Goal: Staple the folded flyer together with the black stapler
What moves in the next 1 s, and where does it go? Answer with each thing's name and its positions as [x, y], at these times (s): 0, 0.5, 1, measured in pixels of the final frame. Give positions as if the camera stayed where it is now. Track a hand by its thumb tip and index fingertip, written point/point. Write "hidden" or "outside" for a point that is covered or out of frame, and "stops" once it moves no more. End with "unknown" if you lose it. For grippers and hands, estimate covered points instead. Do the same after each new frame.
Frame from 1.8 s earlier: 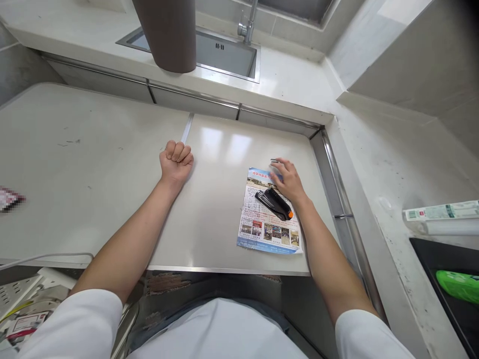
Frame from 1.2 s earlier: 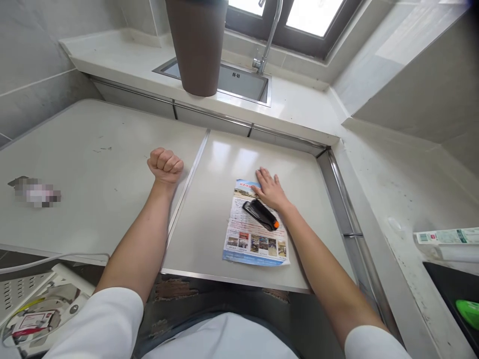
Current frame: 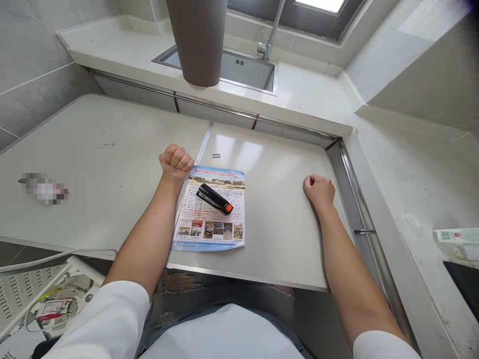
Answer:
left hand: [168, 134]/[171, 159] [171, 133]/[173, 159] [180, 136]/[178, 158]
right hand: [308, 179]/[306, 183] [307, 179]/[305, 185] [273, 184]/[276, 192]

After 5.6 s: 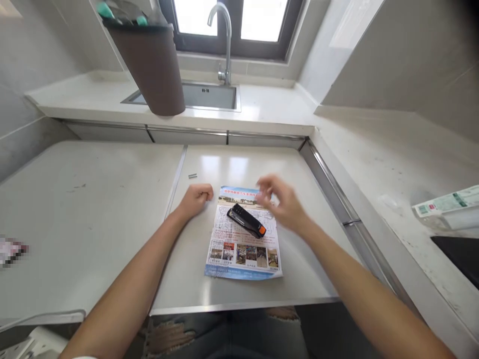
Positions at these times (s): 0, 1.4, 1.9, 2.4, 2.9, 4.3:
colorful printed flyer: [244, 235] [229, 238] [225, 238] [224, 240] [224, 241] [229, 239]
black stapler with orange button: [247, 220] [265, 184] [256, 190] [252, 191] [251, 192] [257, 188]
left hand: [206, 197]/[209, 201] [223, 203]/[230, 194] [221, 204]/[228, 196] stops
right hand: [245, 212]/[247, 197] [270, 186]/[260, 175] [258, 192]/[247, 184] [253, 192]/[241, 186] [253, 194]/[241, 189] [261, 189]/[249, 181]

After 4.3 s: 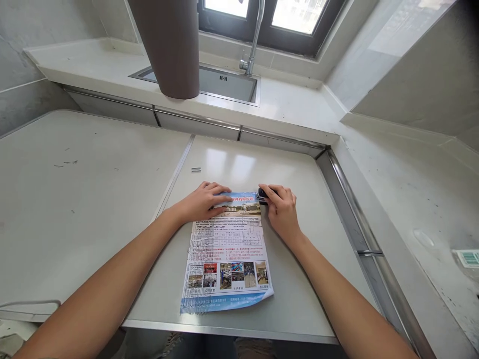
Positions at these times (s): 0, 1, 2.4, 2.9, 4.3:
black stapler with orange button: [266, 195] [247, 206] [249, 209] [254, 205] [266, 205]
left hand: [225, 209]/[233, 203] [232, 220]/[237, 202] [232, 208]/[229, 201] [232, 201]/[230, 191] [226, 188]/[224, 184]
right hand: [271, 198]/[259, 186] [249, 211]/[246, 198] [255, 212]/[249, 205] [258, 214]/[248, 212] [263, 208]/[266, 201]

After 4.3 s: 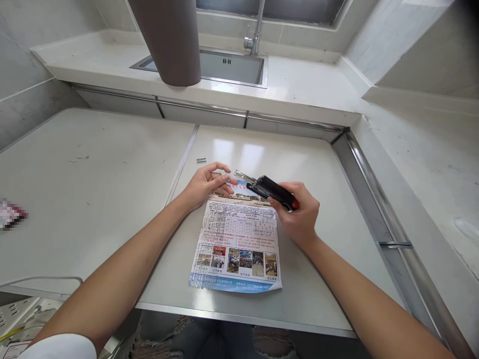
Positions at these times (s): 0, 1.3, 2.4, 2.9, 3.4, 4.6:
black stapler with orange button: [274, 193] [248, 223] stops
silver staple strip: hidden [240, 198] [243, 197] [250, 199] [252, 199] [290, 169]
left hand: [231, 177]/[229, 173] [242, 205]/[241, 197] [240, 195]/[238, 201] [243, 201]/[242, 204] [242, 202]/[246, 204] [156, 162]/[154, 163]
right hand: [271, 197]/[274, 189] [254, 227]/[240, 208] [252, 223]/[242, 205] [256, 205]/[255, 202] [257, 205]/[255, 204] [297, 182]/[292, 175]

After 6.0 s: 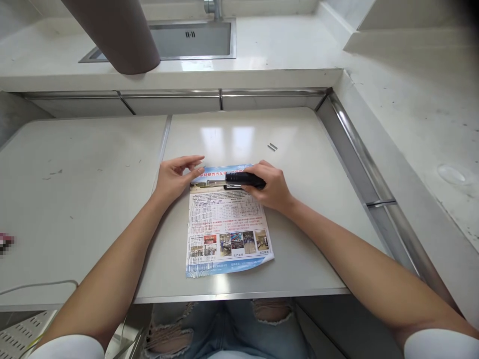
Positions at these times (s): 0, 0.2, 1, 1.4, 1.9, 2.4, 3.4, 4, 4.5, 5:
black stapler with orange button: [245, 181] [245, 180] [243, 183] [243, 184] [252, 172] [249, 182] [266, 159] [261, 166] [256, 166] [256, 168]
left hand: [206, 171]/[203, 160] [214, 181]/[214, 178] [219, 189]/[220, 189] [218, 190]/[221, 191] [213, 179]/[217, 178] [226, 191]/[224, 183] [208, 173]/[213, 164] [194, 174]/[206, 168] [209, 178]/[222, 176] [210, 178]/[222, 177]
right hand: [244, 184]/[241, 176] [244, 184]/[240, 174] [242, 187]/[238, 178] [243, 188]/[238, 178] [248, 178]/[250, 167] [244, 192]/[244, 176] [261, 161]/[265, 153] [262, 170]/[255, 158] [260, 169]/[242, 158] [260, 172]/[241, 161]

